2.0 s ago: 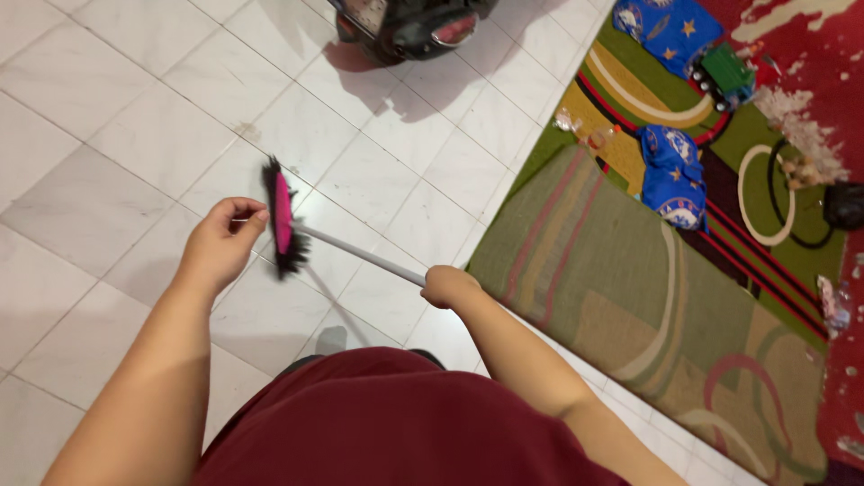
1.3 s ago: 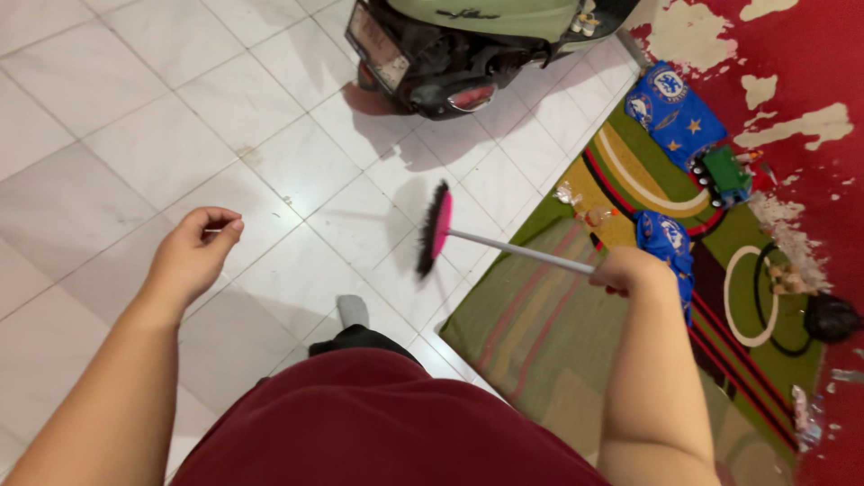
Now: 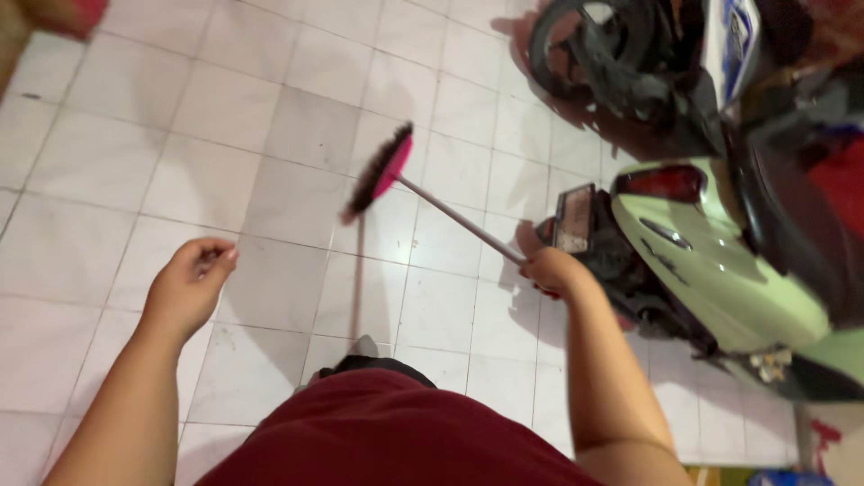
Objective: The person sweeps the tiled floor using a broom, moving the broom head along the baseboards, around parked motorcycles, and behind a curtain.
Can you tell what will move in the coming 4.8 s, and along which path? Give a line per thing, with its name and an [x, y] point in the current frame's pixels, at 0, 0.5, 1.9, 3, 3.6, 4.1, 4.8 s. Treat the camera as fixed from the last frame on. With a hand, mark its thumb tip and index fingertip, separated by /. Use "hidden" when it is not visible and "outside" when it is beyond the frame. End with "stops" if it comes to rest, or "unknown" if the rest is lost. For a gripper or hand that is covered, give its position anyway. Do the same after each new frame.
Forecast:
broom with pink head, black bristles and grey handle: [432, 200] [348, 254] [342, 441] [354, 178] [416, 317] [436, 379] [367, 219]
left hand: [235, 258]/[229, 252] [124, 348]/[123, 346] outside [449, 418]/[438, 421] [488, 416]/[476, 421] [546, 459]/[534, 463] [460, 431]/[444, 435]
right hand: [521, 273]/[524, 277] [436, 262]/[445, 265] [371, 301]/[359, 287] [398, 92]/[401, 82] [413, 188]/[397, 178] [406, 278]/[396, 265] [410, 124]/[419, 116]

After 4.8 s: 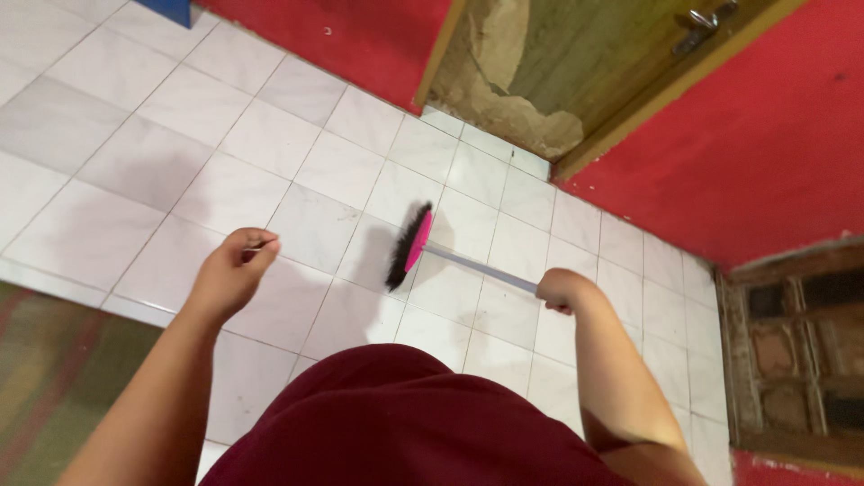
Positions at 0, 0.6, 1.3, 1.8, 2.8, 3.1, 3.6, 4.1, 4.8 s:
broom with pink head, black bristles and grey handle: [459, 259] [310, 193] [270, 96] [321, 88] [392, 81] [369, 15] outside [347, 15] outside
left hand: [277, 247]/[273, 243] [346, 238]/[346, 221] [361, 140]/[366, 130] [410, 118]/[402, 113] [390, 147]/[394, 146] [390, 88]/[387, 84] [282, 44]/[280, 44] [379, 76]/[379, 74] outside
right hand: [542, 300]/[551, 305] [447, 289]/[439, 290] [400, 106]/[381, 115] [445, 77]/[437, 67] [367, 82]/[371, 96] [341, 6]/[359, 12] outside [360, 9]/[366, 18] outside

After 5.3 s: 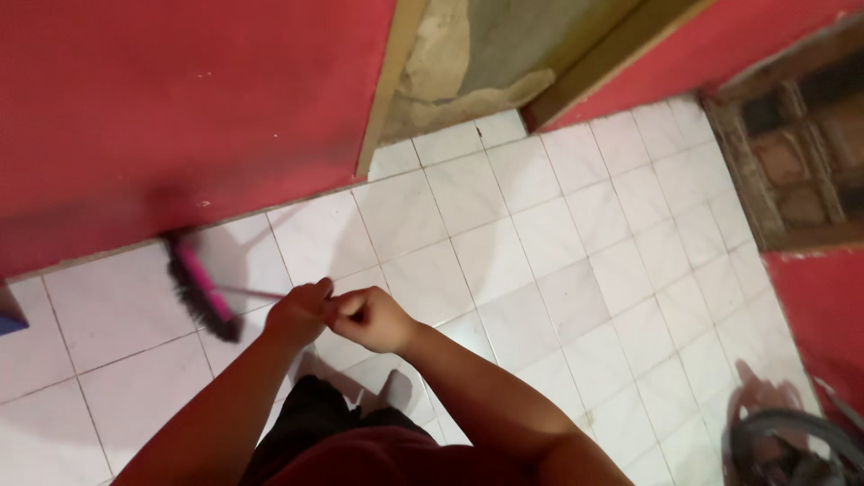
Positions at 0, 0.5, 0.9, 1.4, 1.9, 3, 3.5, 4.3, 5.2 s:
broom with pink head, black bristles and grey handle: [247, 293] [418, 222] [408, 248] [479, 251] [585, 189] [578, 116] [557, 92] [561, 112] [614, 163]
left hand: [344, 302]/[335, 297] [454, 280]/[444, 274] [461, 310]/[468, 314] [488, 242]/[496, 233] [530, 139]/[524, 134] [550, 25]/[545, 27] [549, 23]/[544, 25] [580, 51]/[572, 54] [639, 101]/[631, 103]
right hand: [337, 321]/[351, 330] [409, 306]/[416, 312] [482, 306]/[472, 319] [527, 278]/[524, 283] [583, 251]/[578, 255] [565, 165]/[559, 167] [570, 143]/[567, 147] [583, 181]/[575, 186] [633, 235]/[618, 238]

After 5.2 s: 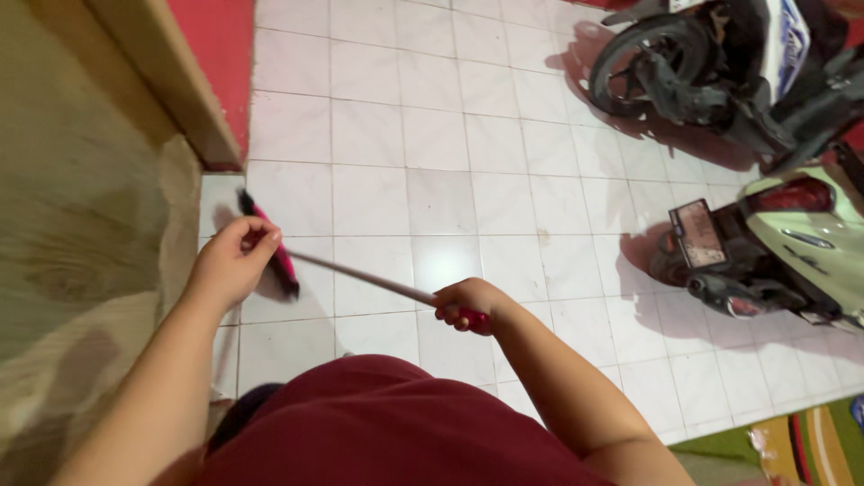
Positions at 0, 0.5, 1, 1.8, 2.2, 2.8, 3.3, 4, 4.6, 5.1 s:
broom with pink head, black bristles and grey handle: [344, 271] [412, 225] [463, 144] [468, 362] [399, 444] [341, 272] [366, 141] [400, 346] [388, 226] [405, 232]
left hand: [277, 234]/[275, 234] [326, 194]/[323, 193] [352, 123]/[350, 126] [408, 219]/[405, 219] [408, 200]/[407, 203] [376, 94]/[377, 100] [373, 98]/[375, 104] [385, 116]/[386, 122] [359, 103]/[360, 107] [383, 139]/[384, 143]
right hand: [436, 298]/[432, 306] [454, 284]/[451, 288] [455, 237]/[451, 244] [387, 446]/[380, 447] outside [286, 324]/[290, 332] [319, 226]/[324, 240] [349, 452]/[345, 474] [358, 293]/[362, 294] [341, 350]/[353, 362]

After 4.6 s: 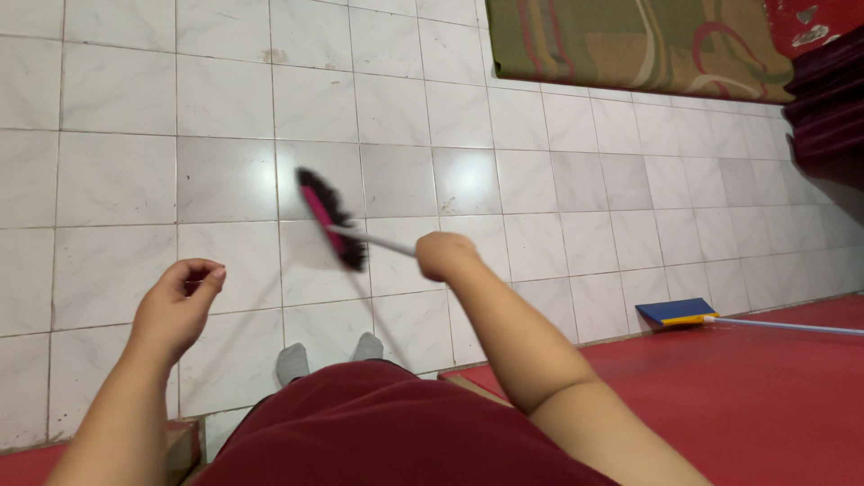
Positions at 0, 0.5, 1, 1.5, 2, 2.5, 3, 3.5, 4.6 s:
broom with pink head, black bristles and grey handle: [362, 238] [378, 219] [575, 314] [498, 324] [350, 262] [351, 242] [561, 256] [597, 213] [452, 143]
left hand: [222, 271]/[218, 271] [280, 241]/[275, 240] [347, 227]/[341, 227] [325, 224]/[318, 224] [266, 238]/[262, 239] [253, 224]/[249, 224] [330, 185]/[325, 187] [407, 148]/[395, 154] [408, 142]/[399, 144]
right hand: [439, 265]/[432, 262] [502, 276]/[503, 267] [639, 374]/[641, 371] [556, 372]/[558, 370] [424, 312]/[435, 308] [485, 301]/[485, 291] [644, 316]/[654, 321] [640, 245]/[634, 244] [566, 191]/[559, 190]

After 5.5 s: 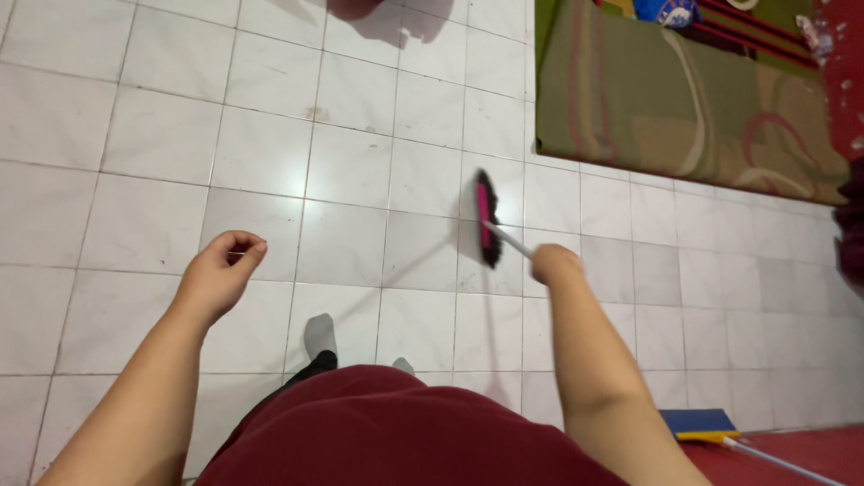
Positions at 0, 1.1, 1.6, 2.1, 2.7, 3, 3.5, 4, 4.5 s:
broom with pink head, black bristles and grey handle: [502, 236] [382, 152] [429, 68] [247, 32] [183, 60] [187, 207] outside [176, 332] [161, 383]
left hand: [264, 247]/[260, 249] [138, 205]/[140, 208] [147, 107]/[148, 116] [124, 160]/[126, 172] [40, 192]/[47, 201] outside outside outside outside
right hand: [544, 269]/[541, 267] [511, 144]/[518, 145] [488, 62]/[496, 64] [319, 25]/[315, 30] [308, 43]/[321, 37] [269, 171]/[285, 154] [171, 250]/[186, 237] [272, 311]/[285, 292] [312, 346]/[318, 331]

